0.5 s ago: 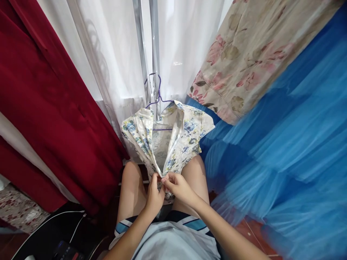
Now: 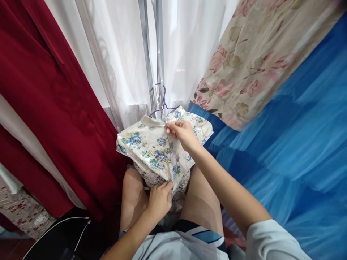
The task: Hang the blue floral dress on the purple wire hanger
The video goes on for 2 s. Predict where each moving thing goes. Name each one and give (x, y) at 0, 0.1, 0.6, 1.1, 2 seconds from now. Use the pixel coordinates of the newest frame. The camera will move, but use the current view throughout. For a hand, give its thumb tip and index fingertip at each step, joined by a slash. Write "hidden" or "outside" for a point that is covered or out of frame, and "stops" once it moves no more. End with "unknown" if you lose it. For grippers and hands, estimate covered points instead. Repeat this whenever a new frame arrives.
blue floral dress: (163, 153) (163, 153) (167, 156) (178, 146) (188, 162)
left hand: (168, 193)/(173, 193) (171, 191)/(175, 190) (166, 122)/(167, 124) (138, 139)/(139, 143) (190, 154)/(194, 153)
right hand: (167, 124)/(167, 131) (166, 119)/(166, 125) (168, 126)/(170, 131) (172, 147)/(174, 150) (176, 181)/(178, 184)

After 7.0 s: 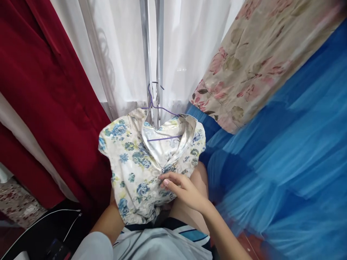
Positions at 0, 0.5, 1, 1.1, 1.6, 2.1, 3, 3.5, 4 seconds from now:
blue floral dress: (149, 166) (145, 162) (144, 161) (144, 162) (146, 153) (150, 160) (161, 162) (163, 194) (176, 156)
right hand: (164, 181)/(160, 182) (156, 167)/(158, 167) (157, 169)/(158, 174) (156, 172)/(156, 176) (153, 132)/(153, 136) (153, 125)/(154, 129) (170, 162)/(173, 165) (163, 170)/(165, 177) (182, 116)/(180, 119)

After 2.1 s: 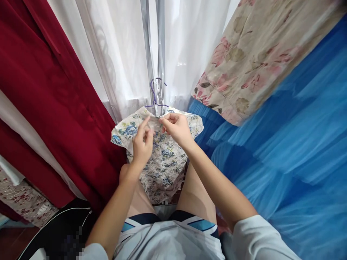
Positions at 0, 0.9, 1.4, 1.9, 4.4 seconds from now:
blue floral dress: (159, 155) (168, 157) (173, 187) (184, 150) (163, 149)
purple wire hanger: (156, 107) (156, 107) (156, 107) (156, 107) (177, 97)
left hand: (154, 134)/(153, 124) (147, 146)/(148, 148) (172, 157)/(175, 155) (158, 155)/(158, 160) (140, 129)/(145, 134)
right hand: (161, 121)/(162, 125) (177, 157)/(180, 160) (172, 165)/(173, 171) (188, 111)/(186, 115) (202, 126)/(206, 107)

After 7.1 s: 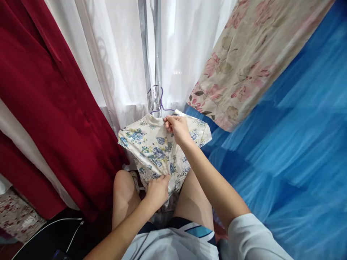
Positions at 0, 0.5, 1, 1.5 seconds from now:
blue floral dress: (162, 152) (163, 157) (170, 147) (181, 152)
left hand: (167, 185)/(170, 181) (164, 121)/(165, 121) (131, 139)/(131, 142) (168, 148)/(169, 149)
right hand: (165, 116)/(164, 122) (167, 122)/(167, 129) (172, 139)/(172, 144) (185, 163)/(186, 161)

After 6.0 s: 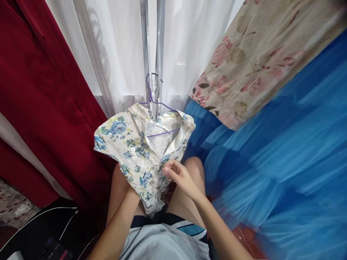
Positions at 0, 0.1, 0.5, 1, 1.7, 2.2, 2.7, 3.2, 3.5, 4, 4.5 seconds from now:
blue floral dress: (145, 153) (145, 154) (142, 155) (145, 148) (148, 153) (157, 142) (153, 182) (180, 162) (169, 149) (158, 145) (155, 154)
right hand: (165, 168)/(165, 168) (160, 166)/(162, 165) (154, 165)/(156, 173) (156, 143)/(157, 150) (148, 121)/(151, 127) (155, 144)/(158, 148) (155, 169)/(155, 166) (191, 133)/(193, 135) (172, 109)/(173, 113) (172, 112)/(171, 113) (189, 119)/(183, 129)

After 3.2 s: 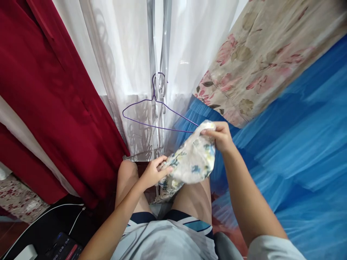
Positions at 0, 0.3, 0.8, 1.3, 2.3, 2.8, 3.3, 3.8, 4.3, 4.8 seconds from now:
blue floral dress: (187, 160) (175, 147) (164, 143) (162, 153) (113, 187) (156, 142) (156, 146) (156, 150) (158, 152) (171, 147)
purple wire hanger: (156, 112) (156, 112) (156, 112) (156, 112) (133, 129) (177, 91) (167, 108) stops
left hand: (172, 168)/(171, 165) (159, 153)/(158, 152) (116, 126)/(120, 125) (125, 108)/(127, 110) (163, 111)/(162, 118) (120, 125)/(137, 121) unknown
right hand: (198, 132)/(199, 134) (178, 109)/(179, 112) (178, 111)/(177, 112) (195, 118)/(189, 128) (163, 151)/(166, 119) (192, 127)/(198, 106) (188, 153)/(187, 141) (162, 168)/(161, 177) (165, 171)/(168, 179) (164, 167)/(164, 172)

